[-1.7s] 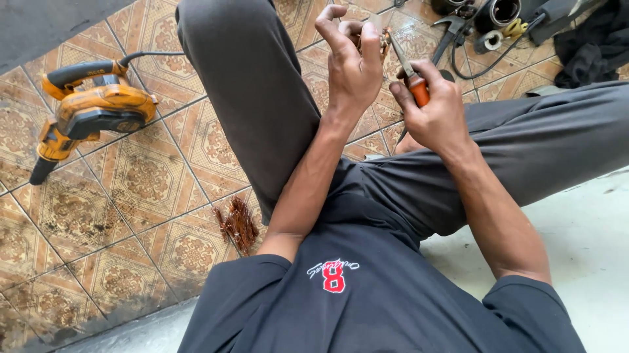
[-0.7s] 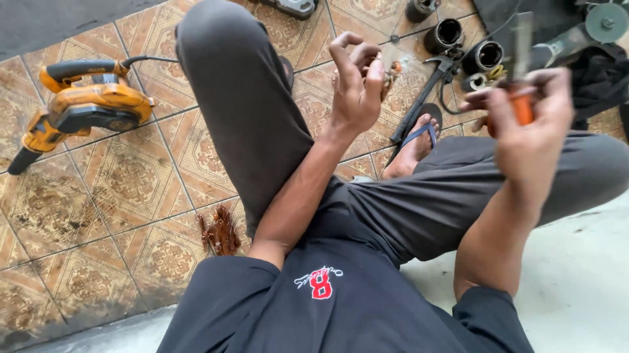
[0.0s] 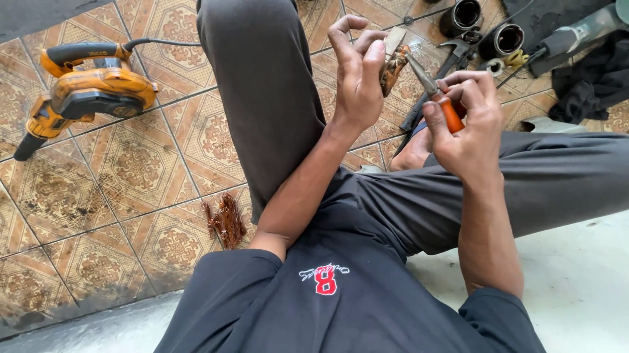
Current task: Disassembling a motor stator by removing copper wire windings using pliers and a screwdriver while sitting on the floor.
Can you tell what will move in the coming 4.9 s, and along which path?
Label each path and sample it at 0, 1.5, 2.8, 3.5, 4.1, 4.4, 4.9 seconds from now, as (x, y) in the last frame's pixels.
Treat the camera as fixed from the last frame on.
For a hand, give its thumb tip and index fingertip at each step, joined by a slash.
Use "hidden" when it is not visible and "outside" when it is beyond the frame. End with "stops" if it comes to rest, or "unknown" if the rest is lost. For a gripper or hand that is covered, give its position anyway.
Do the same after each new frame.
motor stator with copper windings: (392, 64) (405, 66) (405, 76) (408, 81) (406, 86) (408, 76) (399, 78)
orange-handled long-nose pliers: (437, 94) (441, 98) (439, 107) (447, 111) (448, 115) (445, 116) (451, 100)
left hand: (374, 49)/(363, 24) (396, 45)/(371, 25) (378, 42)/(401, 34) (383, 48)/(403, 38) (396, 55)/(399, 44) (400, 55)/(394, 42) (382, 45)/(390, 37)
right hand: (425, 104)/(443, 107) (430, 115)/(442, 122) (428, 125)/(449, 128) (431, 125)/(453, 120) (435, 129)/(452, 111) (434, 119)/(447, 117) (440, 115)/(441, 108)

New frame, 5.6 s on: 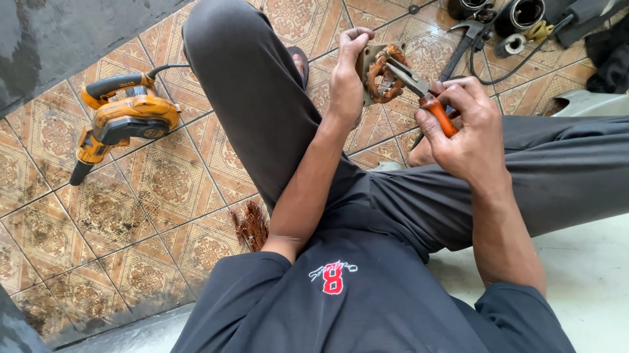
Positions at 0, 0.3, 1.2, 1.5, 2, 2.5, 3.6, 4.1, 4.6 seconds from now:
motor stator with copper windings: (384, 74) (383, 75) (387, 79) (387, 88) (403, 62) (383, 79) (386, 79) (389, 81) (405, 86)
orange-handled long-nose pliers: (427, 95) (432, 95) (437, 103) (441, 108) (449, 116) (448, 103) (431, 102) (429, 106) (416, 116)
left hand: (357, 43)/(374, 37) (360, 45)/(372, 38) (373, 60)/(371, 44) (368, 63)/(371, 47) (388, 55)/(375, 31) (353, 45)/(373, 38) (354, 49)/(373, 44) (357, 51)/(376, 43) (390, 75)/(379, 46)
right hand: (420, 116)/(430, 104) (424, 116)/(437, 106) (424, 117)/(445, 99) (433, 129)/(444, 110) (443, 133)/(455, 142) (445, 114)/(446, 121) (421, 118)/(432, 110) (419, 119)/(431, 108) (406, 128)/(416, 118)

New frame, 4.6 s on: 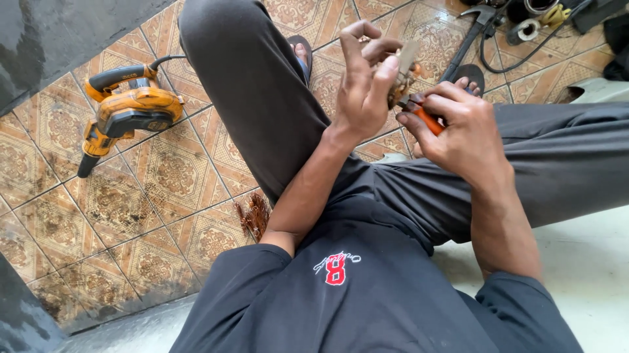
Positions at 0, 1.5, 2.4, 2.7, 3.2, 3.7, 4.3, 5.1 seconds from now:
motor stator with copper windings: (403, 75) (384, 65) (375, 71) (384, 79) (375, 76) (373, 76) (380, 63) (369, 72)
orange-handled long-nose pliers: (415, 106) (435, 94) (513, 95) (452, 110) (442, 109) (439, 109) (425, 103) (428, 104)
left hand: (388, 63)/(376, 32) (357, 50)/(355, 29) (347, 40)/(367, 23) (359, 56)/(402, 30) (361, 74)/(384, 33) (355, 67)/(379, 34) (360, 54)/(380, 19) (348, 59)/(376, 31)
right hand: (404, 119)/(415, 108) (423, 111)/(435, 103) (504, 103)/(506, 115) (441, 125)/(449, 127) (434, 129)/(448, 120) (425, 126)/(442, 118) (422, 114)/(431, 131) (417, 123)/(428, 112)

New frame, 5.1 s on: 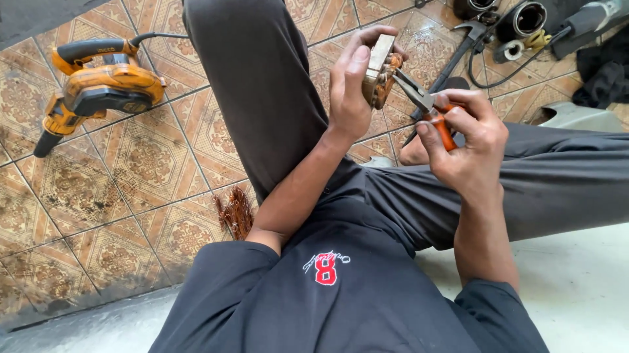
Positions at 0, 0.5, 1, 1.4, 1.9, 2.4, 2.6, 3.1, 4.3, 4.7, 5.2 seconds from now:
motor stator with copper windings: (381, 72) (387, 74) (356, 68) (362, 73) (376, 76) (381, 76) (378, 72) (374, 72) (388, 79) (388, 77) (399, 73)
orange-handled long-nose pliers: (432, 109) (437, 118) (458, 117) (443, 110) (430, 116) (425, 118) (428, 131) (445, 118) (451, 116) (435, 117) (435, 120)
left hand: (363, 55)/(392, 30) (368, 54)/(398, 36) (336, 49)/(362, 32) (336, 46)/(381, 32) (360, 61)/(390, 36) (369, 61)/(392, 38) (364, 55)/(390, 35) (354, 51)/(384, 29) (376, 69)/(395, 42) (380, 69)/(395, 42) (389, 69)/(405, 37)
right hand: (420, 126)/(433, 117) (429, 131)/(439, 136) (468, 129)/(449, 118) (446, 124)/(434, 128) (423, 130)/(431, 133) (414, 134)/(427, 124) (425, 145)/(433, 148) (436, 130)/(444, 131) (436, 132)/(448, 125) (420, 131)/(435, 122) (427, 131)/(437, 132)

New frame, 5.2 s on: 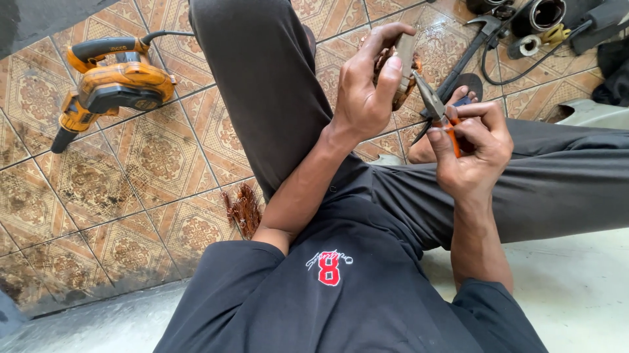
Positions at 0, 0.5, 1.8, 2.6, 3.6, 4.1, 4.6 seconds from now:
motor stator with copper windings: (404, 69) (388, 71) (392, 77) (392, 76) (394, 78) (400, 85) (402, 88)
orange-handled long-nose pliers: (441, 117) (529, 105) (464, 108) (455, 122) (459, 111) (466, 115) (521, 103)
left hand: (394, 64)/(411, 31) (373, 64)/(399, 36) (381, 69)/(401, 45) (380, 64)/(401, 41) (381, 68)/(402, 42) (388, 75)/(411, 52) (394, 79)/(415, 57)
right hand: (432, 128)/(443, 129) (544, 114)/(519, 101) (464, 132)/(470, 111) (453, 141)/(460, 121) (455, 133)/(463, 119) (467, 132)/(479, 113) (508, 128)/(536, 115)

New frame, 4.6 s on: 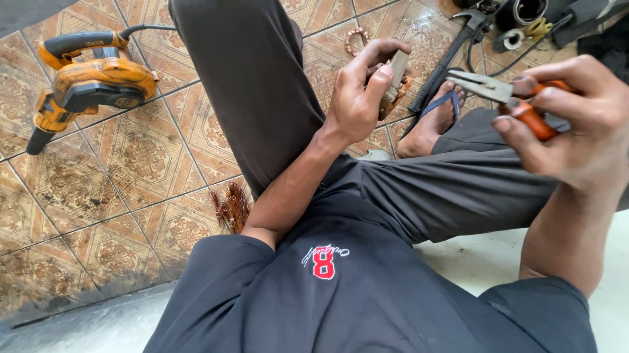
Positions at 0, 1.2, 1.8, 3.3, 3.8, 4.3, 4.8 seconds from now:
motor stator with copper windings: (395, 82) (390, 77) (393, 80) (372, 67) (379, 73) (386, 76) (376, 71)
orange-handled long-nose pliers: (511, 96) (484, 94) (436, 79) (491, 57) (433, 102) (407, 105) (478, 67)
left hand: (386, 73)/(407, 51) (377, 69)/(400, 42) (385, 84)/(396, 40) (333, 40)/(391, 24) (352, 51)/(397, 27) (362, 57)/(402, 36) (342, 41)/(398, 30)
right hand: (499, 121)/(526, 108) (473, 111)/(484, 97) (410, 98)/(424, 97) (465, 70)/(472, 60) (406, 116)/(417, 106) (397, 108)/(405, 96) (454, 81)/(460, 73)

